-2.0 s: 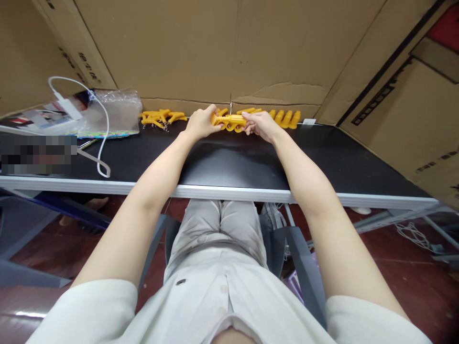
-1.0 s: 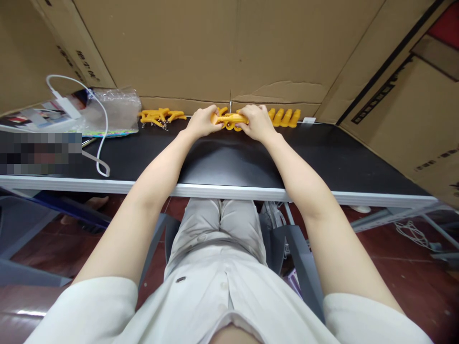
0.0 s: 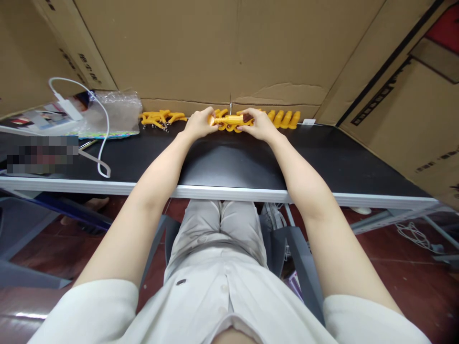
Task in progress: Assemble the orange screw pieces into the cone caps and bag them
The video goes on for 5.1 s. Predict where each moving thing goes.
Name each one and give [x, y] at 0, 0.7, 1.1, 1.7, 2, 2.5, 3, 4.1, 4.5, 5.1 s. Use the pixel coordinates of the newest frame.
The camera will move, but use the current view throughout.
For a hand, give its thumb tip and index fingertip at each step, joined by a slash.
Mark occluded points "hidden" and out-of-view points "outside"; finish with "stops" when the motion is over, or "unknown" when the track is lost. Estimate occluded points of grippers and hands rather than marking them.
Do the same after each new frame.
orange corkscrew with cone cap: [229, 119] [230, 120] [229, 120] [228, 117] [236, 108] [247, 96] [236, 115] stops
left hand: [216, 128]/[215, 118] [217, 127]/[215, 118] [217, 127]/[217, 116] [217, 125]/[216, 113] [218, 121]/[218, 102] [215, 122]/[218, 120] [216, 124]/[219, 121] [217, 125]/[220, 122] [216, 129]/[218, 131] [183, 129]/[173, 122]
right hand: [234, 131]/[235, 118] [234, 131]/[236, 120] [233, 132]/[237, 120] [232, 115]/[236, 113] [244, 97]/[249, 102] [242, 101]/[244, 93] [231, 123]/[228, 117] [269, 116]/[270, 118] [277, 123]/[277, 122] [279, 124]/[286, 117]

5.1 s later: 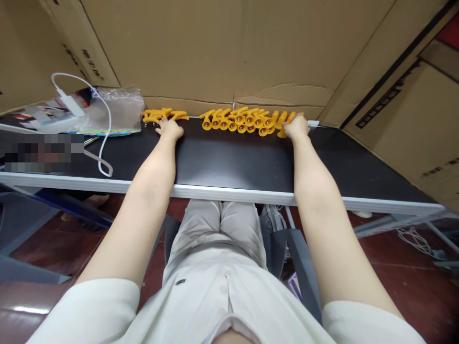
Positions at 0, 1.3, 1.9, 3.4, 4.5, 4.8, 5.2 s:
orange T-handle screw piece: [166, 116] [159, 97] [190, 117] [217, 123] [220, 120] stops
orange cone cap: hidden hidden hidden [247, 121] [240, 123] [239, 119] [237, 119]
left hand: [186, 128]/[176, 120] [172, 116]/[172, 107] [189, 96]/[188, 104] [215, 127]/[221, 121] [216, 124]/[219, 115] [214, 125]/[216, 113] [216, 124]/[216, 113]
right hand: [283, 125]/[290, 118] [281, 125]/[286, 119] [282, 125]/[286, 120] [242, 128]/[243, 120] [234, 130]/[233, 119] [235, 127]/[238, 114] [238, 101]/[240, 123]

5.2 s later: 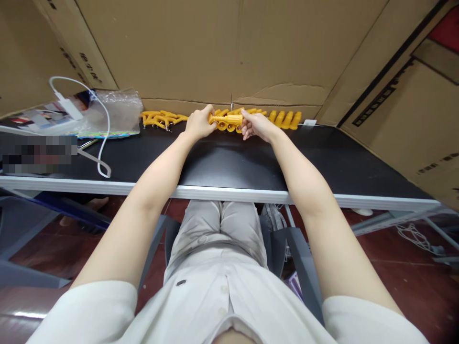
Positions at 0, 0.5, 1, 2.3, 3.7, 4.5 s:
orange T-handle screw piece: [216, 119] [216, 119] [216, 119] [217, 120] [250, 98] [229, 109]
orange cone cap: [235, 119] [233, 119] [233, 119] [234, 122] [264, 98] [228, 115]
left hand: [214, 125]/[214, 114] [214, 125]/[214, 114] [216, 125]/[216, 113] [216, 128]/[216, 117] [214, 136]/[210, 121] [213, 136]/[210, 121]
right hand: [235, 102]/[237, 124] [232, 118]/[237, 120] [231, 114]/[237, 122] [236, 124]/[239, 124] [247, 95]/[252, 89] [224, 121]/[223, 112]

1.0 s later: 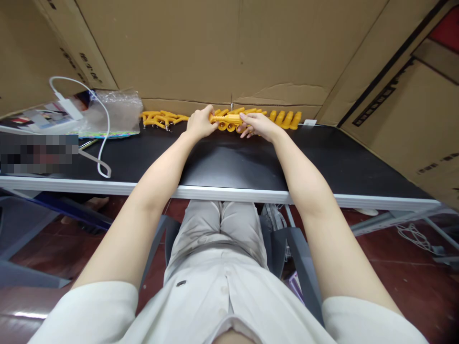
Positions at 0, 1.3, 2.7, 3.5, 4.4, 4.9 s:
orange T-handle screw piece: [216, 118] [217, 120] [250, 98] [229, 109] stops
orange cone cap: [233, 118] [234, 121] [265, 98] [228, 115] [228, 120] [228, 120]
left hand: [216, 125]/[216, 113] [216, 128]/[216, 117] [214, 136]/[210, 121] [213, 136]/[210, 121] [214, 137]/[213, 120] [221, 135]/[227, 119]
right hand: [231, 113]/[237, 122] [236, 124]/[239, 123] [247, 95]/[252, 89] [224, 121]/[223, 112] [282, 122]/[282, 117] [277, 129]/[281, 127]

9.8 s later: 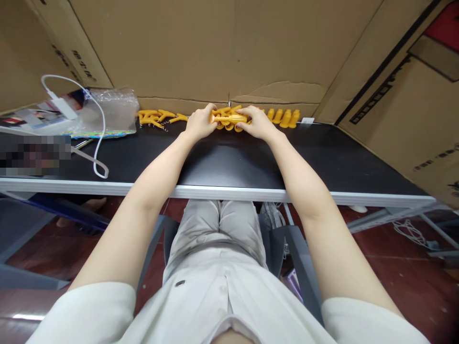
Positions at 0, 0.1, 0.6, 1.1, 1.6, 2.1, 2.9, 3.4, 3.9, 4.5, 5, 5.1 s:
left hand: [214, 123]/[218, 109] [213, 123]/[217, 108] [212, 123]/[216, 113] [213, 125]/[216, 114] [217, 124]/[220, 113] [218, 122]/[219, 112] [220, 122]/[218, 113] [222, 122]/[218, 113] [221, 125]/[216, 117] [220, 127]/[217, 119] [221, 127]/[219, 118] [221, 126]/[220, 114]
right hand: [231, 126]/[231, 114] [231, 127]/[231, 111] [236, 102]/[239, 123] [233, 117]/[239, 118] [246, 96]/[238, 126] [233, 115]/[238, 118] [239, 96]/[237, 121] [238, 118]/[237, 114] [235, 112]/[239, 119] [235, 109]/[242, 120] [238, 108]/[240, 117] [240, 106]/[240, 113]

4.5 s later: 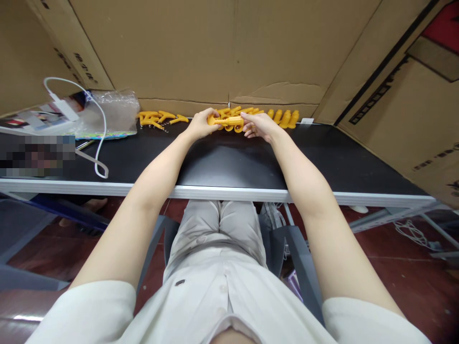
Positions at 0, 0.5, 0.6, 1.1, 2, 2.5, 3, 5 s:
orange T-handle screw piece: [215, 121] [216, 120] [216, 118] [268, 93] [257, 101] [253, 106] stops
orange cone cap: [235, 120] [236, 118] [237, 117] [280, 102] [260, 111] stops
left hand: [220, 128]/[217, 120] [220, 128]/[219, 119] [221, 127]/[220, 115] [211, 125]/[211, 110] [194, 122]/[193, 119] [197, 126]/[199, 126] stops
right hand: [235, 110]/[242, 120] [238, 109]/[240, 118] [240, 107]/[240, 114] [264, 96]/[269, 95] [252, 116]/[253, 103] [250, 120]/[254, 104] [284, 122]/[281, 115] [278, 126]/[279, 121]

